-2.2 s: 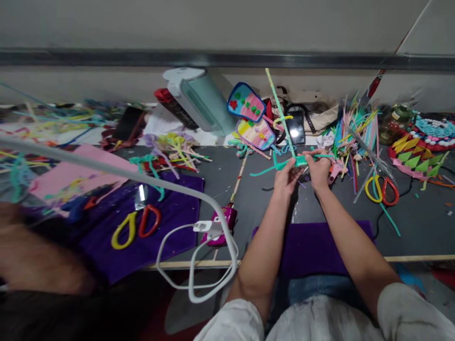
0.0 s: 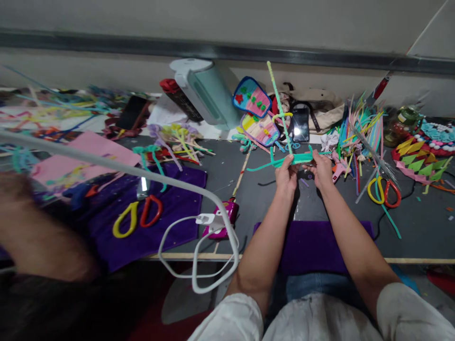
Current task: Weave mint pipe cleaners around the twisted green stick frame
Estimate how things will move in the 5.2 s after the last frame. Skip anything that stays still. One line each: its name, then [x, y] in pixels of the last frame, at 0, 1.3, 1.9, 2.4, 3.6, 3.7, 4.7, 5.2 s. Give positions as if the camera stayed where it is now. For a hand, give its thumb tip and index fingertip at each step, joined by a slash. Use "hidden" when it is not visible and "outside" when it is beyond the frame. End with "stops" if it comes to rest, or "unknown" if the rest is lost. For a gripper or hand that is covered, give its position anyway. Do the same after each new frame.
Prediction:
green stick frame woven with mint pipe cleaners: [292, 155] [309, 155] stops

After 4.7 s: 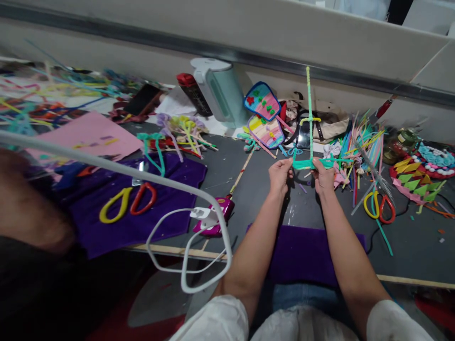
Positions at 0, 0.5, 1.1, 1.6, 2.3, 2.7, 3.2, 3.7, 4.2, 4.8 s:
left hand: [295, 157]/[290, 164] [298, 158]/[294, 162] [297, 159]/[293, 162] [299, 160]/[294, 165] [297, 160]/[293, 163] [304, 162]/[298, 162] [294, 156]/[288, 168] [293, 156]/[292, 161] [295, 158]/[292, 163] [292, 160]/[292, 163]

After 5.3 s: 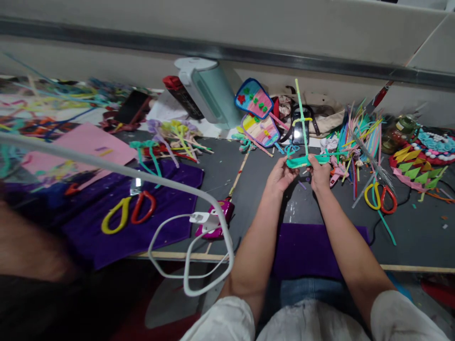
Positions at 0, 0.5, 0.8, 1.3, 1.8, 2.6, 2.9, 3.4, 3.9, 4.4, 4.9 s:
left hand: [291, 156]/[289, 158] [295, 157]/[290, 160] [290, 155]/[287, 164] [289, 152]/[286, 159] [289, 157]/[288, 159] [287, 162]/[285, 155] [287, 158]/[281, 153] [289, 156]/[286, 158] [289, 156]/[279, 153] [286, 154]/[282, 157] [285, 155]/[280, 158]
right hand: [309, 152]/[310, 152] [309, 153]/[308, 155] [309, 153]/[307, 156] [309, 153]/[308, 153] [307, 155]/[305, 158] [304, 156]/[303, 159] [307, 154]/[306, 158] [308, 153]/[308, 155] [306, 156]/[304, 159] stops

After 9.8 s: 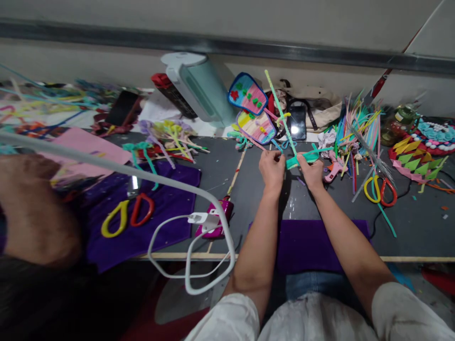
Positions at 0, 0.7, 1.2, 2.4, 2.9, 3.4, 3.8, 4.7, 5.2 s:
left hand: [281, 156]/[284, 155] [280, 155]/[275, 148] [284, 152]/[278, 153] [280, 147]/[277, 150] [281, 148]/[277, 152] [285, 153]/[282, 154] stops

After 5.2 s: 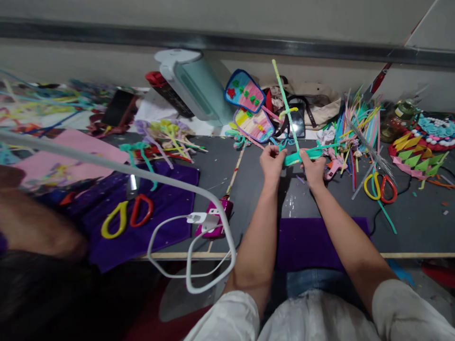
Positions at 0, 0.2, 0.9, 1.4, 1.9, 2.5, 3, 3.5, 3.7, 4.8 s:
left hand: [285, 150]/[280, 152] [282, 152]/[277, 155] [280, 153]/[281, 152] [279, 150]/[280, 151] stops
right hand: [301, 149]/[299, 153] [298, 151]/[295, 154] [293, 155]/[291, 156] [297, 152]/[295, 154] [300, 150]/[298, 152] [298, 152]/[295, 154] [297, 152]/[295, 154] [299, 151]/[298, 153] stops

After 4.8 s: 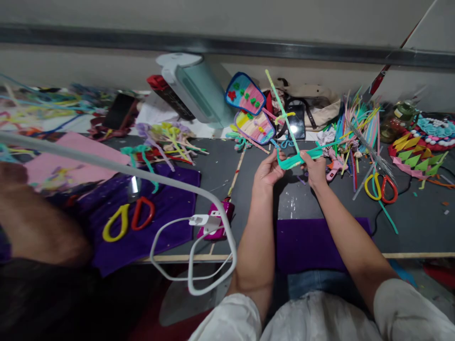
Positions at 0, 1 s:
left hand: [279, 149]/[278, 151] [281, 146]/[289, 150]

